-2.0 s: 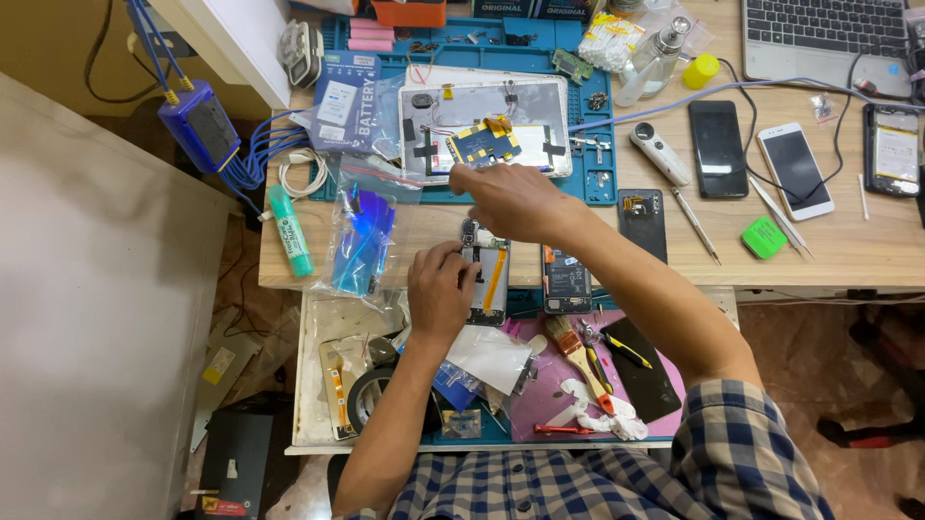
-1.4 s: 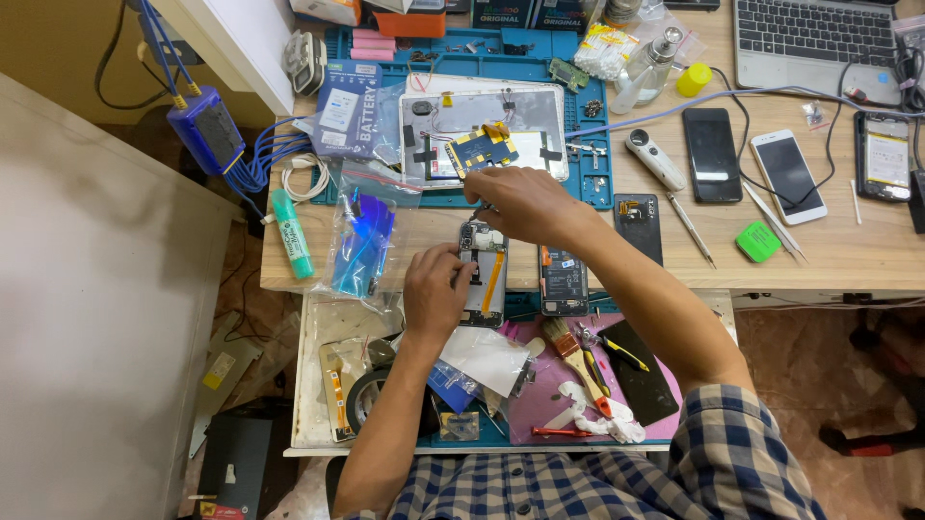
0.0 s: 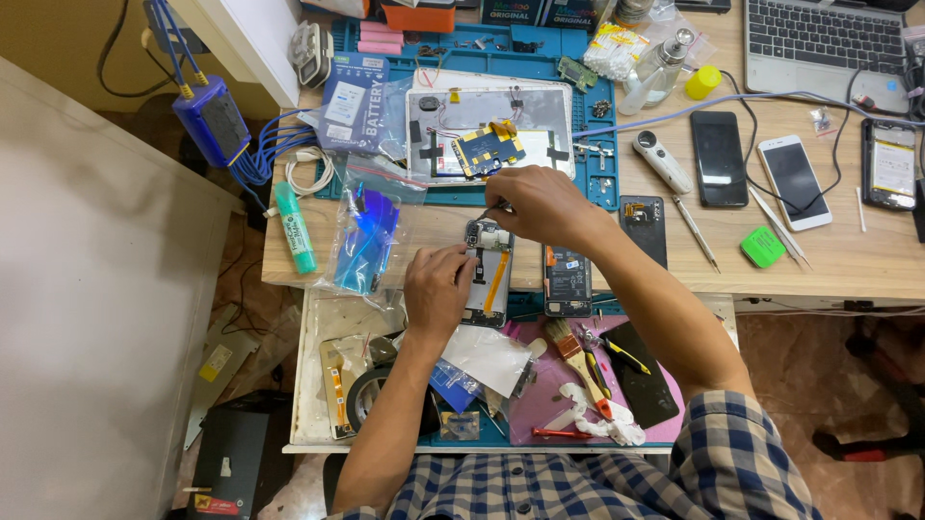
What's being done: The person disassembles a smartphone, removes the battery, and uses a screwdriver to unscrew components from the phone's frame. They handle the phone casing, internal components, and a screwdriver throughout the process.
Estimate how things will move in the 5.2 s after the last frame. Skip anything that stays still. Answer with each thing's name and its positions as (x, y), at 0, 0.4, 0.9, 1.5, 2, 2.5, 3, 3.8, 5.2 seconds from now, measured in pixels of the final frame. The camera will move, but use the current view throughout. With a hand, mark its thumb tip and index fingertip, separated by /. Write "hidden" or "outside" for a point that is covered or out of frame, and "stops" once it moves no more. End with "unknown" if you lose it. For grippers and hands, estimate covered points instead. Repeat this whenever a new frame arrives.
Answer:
right hand: (498, 211)/(494, 209) (498, 212)/(494, 210) (498, 210)/(496, 211) (477, 211)/(474, 202) (480, 204)/(469, 184) (489, 210)/(459, 187) (485, 219)/(469, 187) (489, 217)/(475, 187) (507, 219)/(502, 212)

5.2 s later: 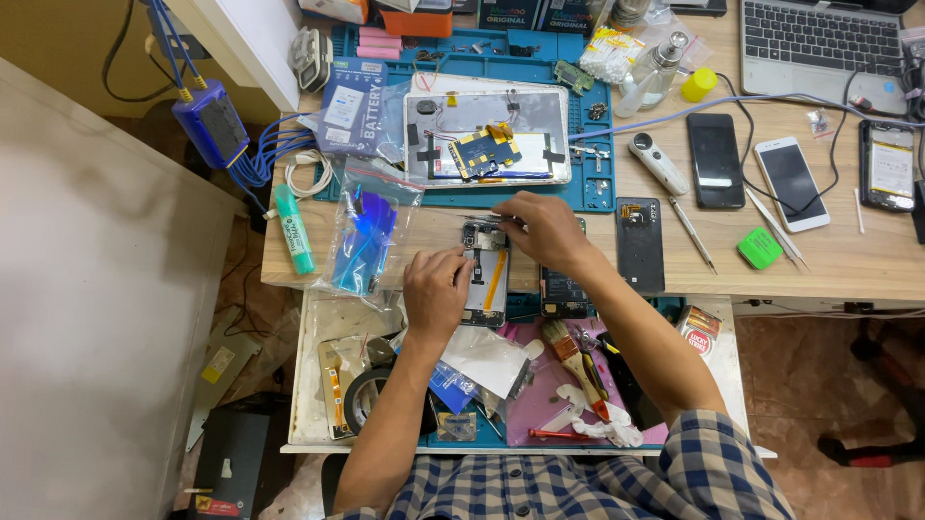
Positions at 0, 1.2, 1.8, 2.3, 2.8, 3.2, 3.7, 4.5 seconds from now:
precision screwdriver with red cap: (499, 220) (580, 254) (626, 268) (705, 274) (699, 275) (667, 263) (590, 280) (522, 237)
left hand: (474, 260)/(469, 262) (548, 234)/(550, 230) (633, 245)/(633, 251) (653, 248)/(648, 245) (654, 241)/(650, 232) (521, 262)/(472, 216) (492, 295)/(479, 248) (487, 300)/(483, 251)
right hand: (503, 221)/(498, 213) (582, 262)/(581, 248) (631, 283)/(634, 266) (704, 280)/(711, 269) (699, 282)/(704, 269) (664, 274)/(674, 264) (591, 286)/(594, 275) (522, 239)/(519, 232)

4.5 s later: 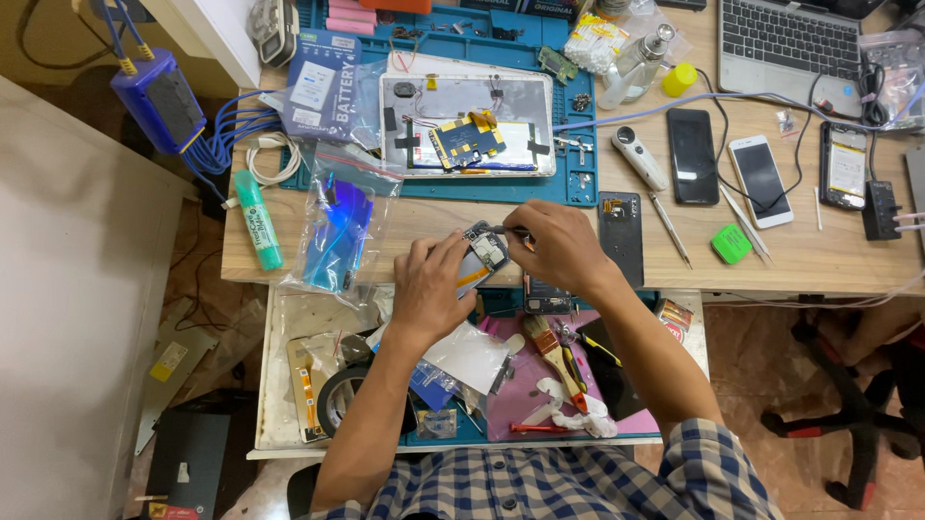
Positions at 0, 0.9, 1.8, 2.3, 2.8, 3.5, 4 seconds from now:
precision screwdriver with red cap: (510, 231) (482, 222) hidden hidden hidden hidden (488, 219)
right hand: (510, 233)/(507, 226) (488, 217)/(478, 210) (486, 215)/(463, 187) (485, 221)/(457, 184) (482, 218)/(472, 187) (488, 214)/(475, 189) (490, 220)/(469, 191)

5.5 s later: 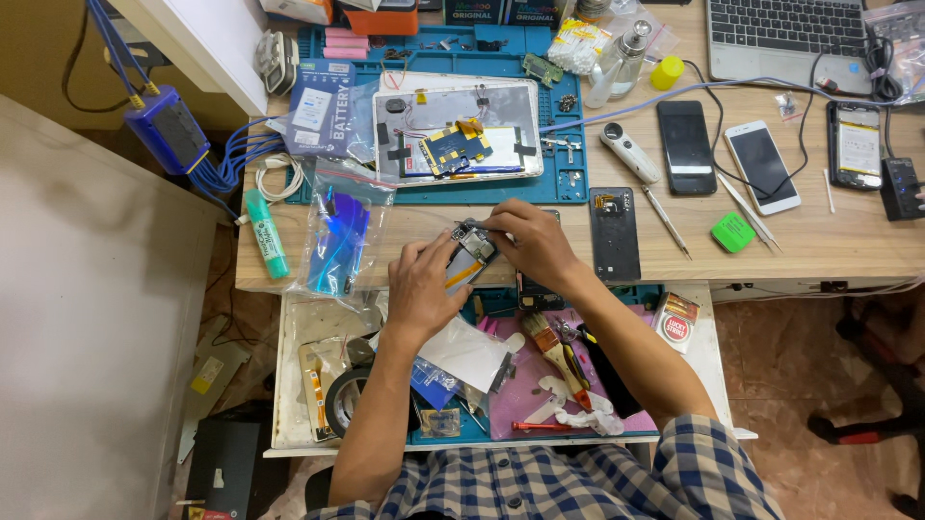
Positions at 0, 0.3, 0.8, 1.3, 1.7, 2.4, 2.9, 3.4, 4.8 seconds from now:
opened phone frame with orange ribbon cable: (461, 261) (461, 261) (463, 262) (450, 259) (450, 259) (450, 259) (463, 253) (495, 270) (519, 312)
precision screwdriver with red cap: (488, 227) (489, 225) (495, 222) (567, 256) (625, 280) (703, 295) (579, 310) (567, 311) (568, 318)
left hand: (466, 285)/(457, 244) (467, 287)/(457, 245) (467, 286)/(456, 244) (523, 245)/(522, 231) (593, 245)/(589, 251) (543, 216)/(536, 208) (466, 288)/(443, 227) (514, 317)/(470, 251) (487, 305)/(485, 270)
right hand: (490, 228)/(486, 224) (494, 229)/(487, 229) (495, 224)/(489, 219) (563, 257)/(560, 247) (622, 284)/(622, 277) (707, 307)/(711, 291) (575, 327)/(582, 301) (540, 320)/(548, 295) (542, 317)/(537, 289)

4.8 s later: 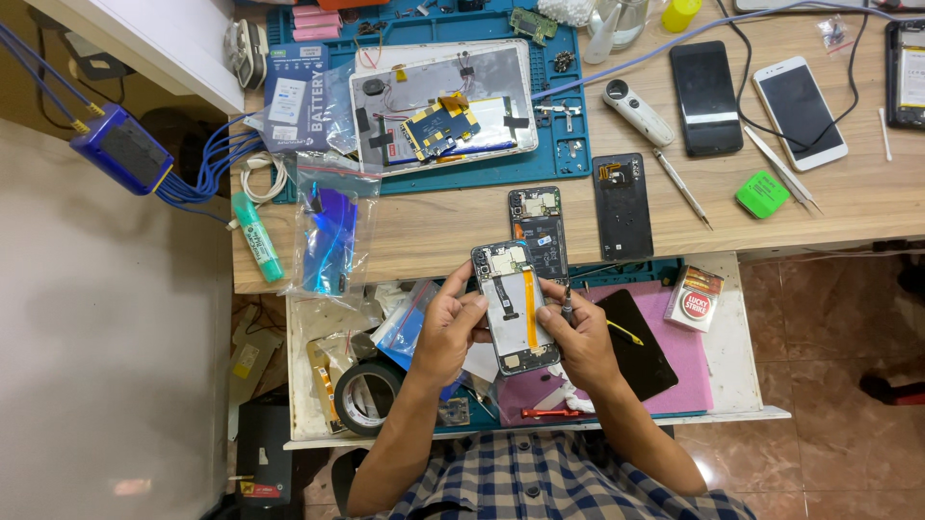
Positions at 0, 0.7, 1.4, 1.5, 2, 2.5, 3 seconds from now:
opened phone frame with orange ribbon cable: (515, 306) (510, 307) (503, 309) (499, 310) (425, 316) (413, 324) (441, 314)
precision screwdriver with red cap: (568, 311) (560, 308) (554, 315) (550, 317) (492, 246) (428, 219) (441, 216)
left hand: (481, 301)/(479, 262) (479, 302)/(478, 263) (486, 297)/(483, 263) (487, 296)/(482, 261) (423, 310)/(409, 265) (414, 320)/(397, 272) (443, 313)/(420, 269)
right hand: (539, 310)/(535, 280) (532, 311)/(530, 277) (524, 319)/(523, 281) (522, 318)/(521, 281) (499, 257)/(485, 238) (440, 219)/(434, 218) (449, 277)/(452, 266)

